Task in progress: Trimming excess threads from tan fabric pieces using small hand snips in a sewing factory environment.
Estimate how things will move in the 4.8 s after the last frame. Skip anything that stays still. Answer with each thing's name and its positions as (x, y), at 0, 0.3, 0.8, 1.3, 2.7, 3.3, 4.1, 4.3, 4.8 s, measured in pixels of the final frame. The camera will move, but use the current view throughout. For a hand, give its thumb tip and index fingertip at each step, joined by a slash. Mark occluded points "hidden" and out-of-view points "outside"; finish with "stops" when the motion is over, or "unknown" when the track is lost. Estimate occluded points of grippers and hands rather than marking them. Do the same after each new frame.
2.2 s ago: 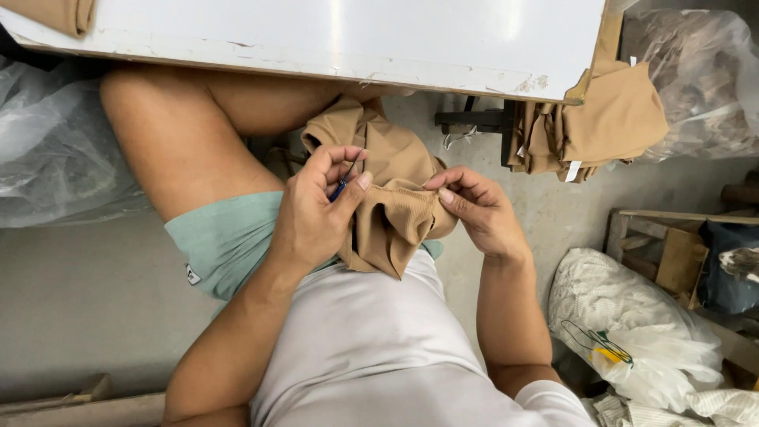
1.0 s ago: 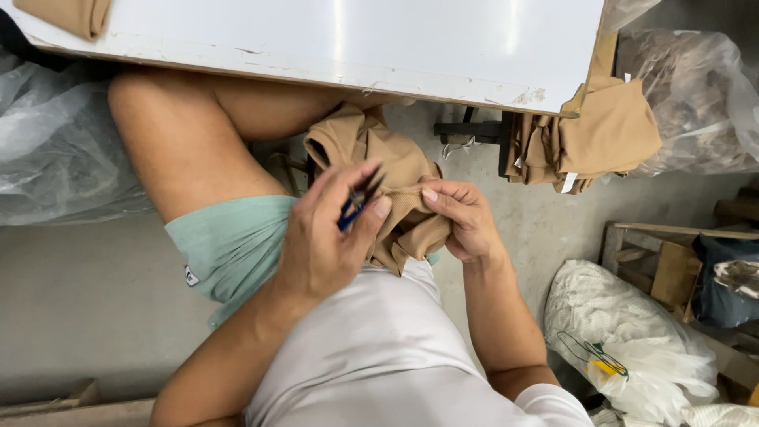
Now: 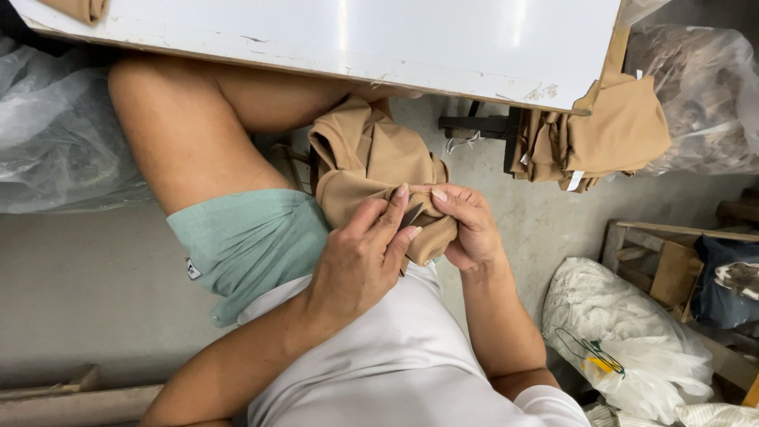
tan fabric garment: (379, 176) (379, 175) (376, 172) (377, 173) (383, 170) (366, 166) (366, 187) (354, 179) (353, 210)
blue-handled thread snips: (407, 219) (404, 218) (401, 217) (407, 228) (366, 200) (378, 203) (382, 226) (387, 207) (405, 354)
left hand: (416, 228)/(411, 187) (418, 224)/(410, 184) (417, 222)/(404, 178) (422, 232)/(421, 198) (380, 192)/(376, 191) (378, 204)/(380, 191) (409, 231)/(405, 247) (418, 212)/(406, 227) (429, 373)/(432, 346)
right hand: (434, 197)/(414, 190) (432, 197)/(411, 189) (415, 207)/(408, 196) (404, 212)/(406, 210) (396, 206)/(389, 200) (397, 203)/(390, 196) (423, 245)/(409, 247) (420, 230)/(416, 245) (427, 306)/(452, 288)

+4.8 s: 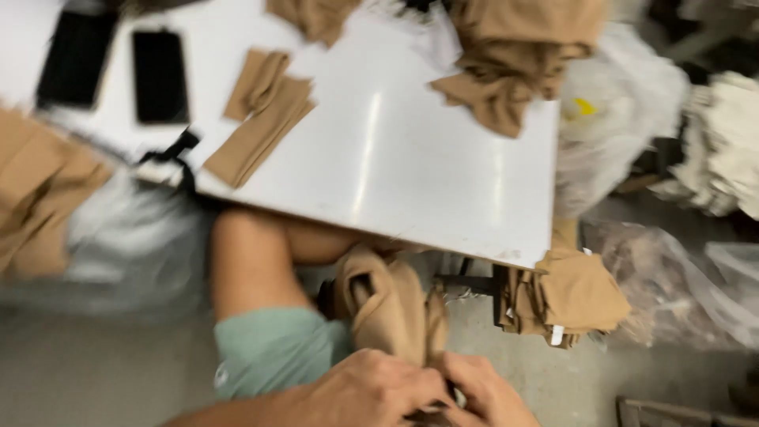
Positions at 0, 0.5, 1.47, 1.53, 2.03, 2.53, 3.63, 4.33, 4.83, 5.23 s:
tan fabric garment: (389, 314) (406, 316) (411, 309) (410, 310) (414, 312) (403, 306) (402, 307) (404, 316) (410, 313) (413, 327)
blue-handled thread snips: (425, 414) hidden hidden hidden hidden (396, 350) (396, 353) (381, 334) (400, 344) (343, 288)
left hand: (442, 420)/(443, 415) (422, 356)/(405, 360) (433, 363)/(404, 362) (443, 364)/(405, 362) unknown
right hand: (437, 394)/(454, 395) (452, 382)/(463, 390) (431, 374)/(461, 385) (433, 373)/(464, 385) (438, 367)/(437, 371) (424, 361)/(439, 374) (426, 359)/(439, 372) (433, 356)/(428, 353) (441, 347)/(433, 322) (462, 342)/(452, 329)

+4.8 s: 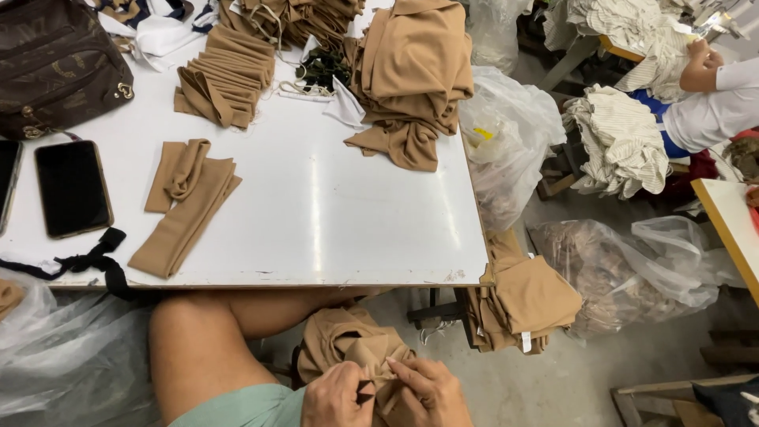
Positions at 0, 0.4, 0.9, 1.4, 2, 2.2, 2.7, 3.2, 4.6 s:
tan fabric garment: (365, 356) (374, 370) (371, 359) (361, 354) (373, 359) (377, 360) (373, 351) (372, 348) (362, 351)
blue-handled thread snips: (362, 390) (291, 349) (361, 387) (359, 380) (380, 371) (369, 364) (375, 362) (360, 359) (394, 377)
left hand: (357, 373)/(351, 395) (321, 343)/(295, 330) (384, 375)/(377, 379) (382, 367)/(377, 379) (400, 362)/(398, 362) (388, 355)/(386, 365) (391, 351)/(392, 361) (376, 348)/(377, 361) (400, 382)/(392, 354)
right hand: (403, 382)/(389, 359) (422, 371)/(412, 361) (426, 361)/(409, 358) (393, 379)/(384, 364) (432, 349)/(427, 353) (436, 337)/(425, 344) (419, 343)/(415, 347) (422, 336)/(407, 335) (414, 370)/(395, 367)

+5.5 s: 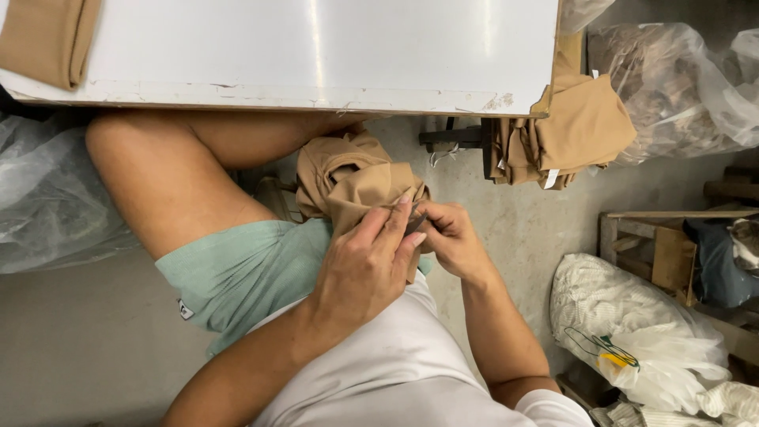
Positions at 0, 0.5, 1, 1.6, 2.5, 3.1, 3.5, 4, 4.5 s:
tan fabric garment: (368, 192) (374, 189) (372, 188) (368, 204) (367, 203) (369, 206) (367, 207) (372, 209) (369, 194)
blue-handled thread snips: (412, 225) (363, 219) (388, 217) (247, 177) (268, 246) (319, 208) (272, 207) (297, 187) (398, 241)
left hand: (420, 234)/(410, 192) (396, 218)/(382, 185) (396, 217)/(397, 202) (256, 157)/(276, 158) (314, 228)/(326, 231) (338, 189)/(336, 196) (294, 176)/(296, 184) (327, 164)/(331, 179) (401, 247)/(396, 233)
right hand: (411, 226)/(400, 230) (408, 218)/(393, 210) (400, 233)/(387, 224) (403, 230)/(386, 214) (421, 208)/(405, 190) (415, 220)/(403, 200) (403, 222)/(396, 196) (409, 215)/(411, 201) (419, 205)/(388, 199)

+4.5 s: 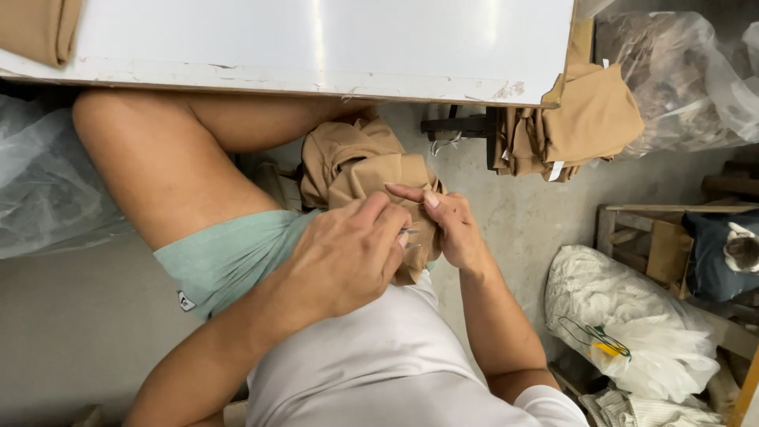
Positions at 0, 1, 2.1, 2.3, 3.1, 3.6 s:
tan fabric garment: (374, 184) (366, 189) (368, 197) (363, 194) (395, 198) (390, 202)
blue-handled thread snips: (403, 234) hidden (345, 250) (351, 232) (240, 178) (340, 194)
left hand: (406, 240)/(401, 225) (402, 236)/(400, 228) (358, 256)/(330, 261) (369, 239)/(335, 249) (285, 176)/(264, 182) (363, 188)/(364, 207)
right hand: (425, 196)/(392, 188) (408, 207)/(373, 184) (404, 276)/(379, 230) (398, 235)/(392, 236) (481, 173)/(476, 177) (479, 189)/(476, 195)

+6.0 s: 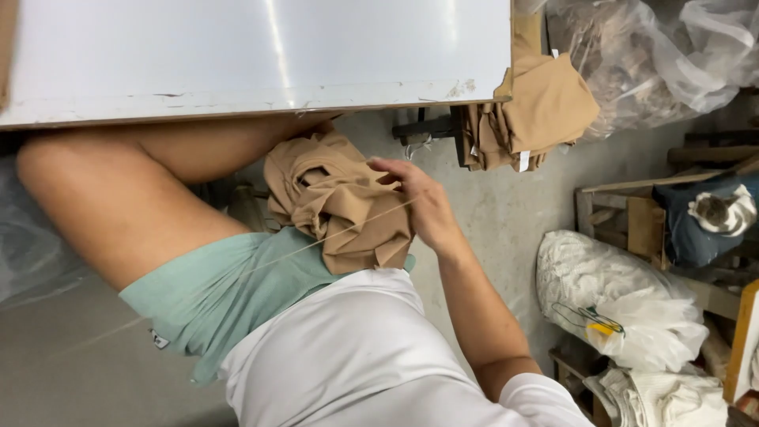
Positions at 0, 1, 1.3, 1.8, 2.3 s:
tan fabric garment: (344, 202) (350, 190) (351, 195) (341, 184) (329, 175)
blue-handled thread snips: hidden (329, 179) (327, 185) (341, 192) (354, 181)
left hand: (52, 261)/(66, 247) (347, 166)/(345, 180) (351, 175)/(349, 193) (366, 187)/(363, 183) (370, 162)/(386, 177)
right hand: (413, 168)/(376, 160) (440, 189)/(426, 188) (373, 181)/(365, 164) (384, 189)/(387, 185) (383, 221)/(368, 211)

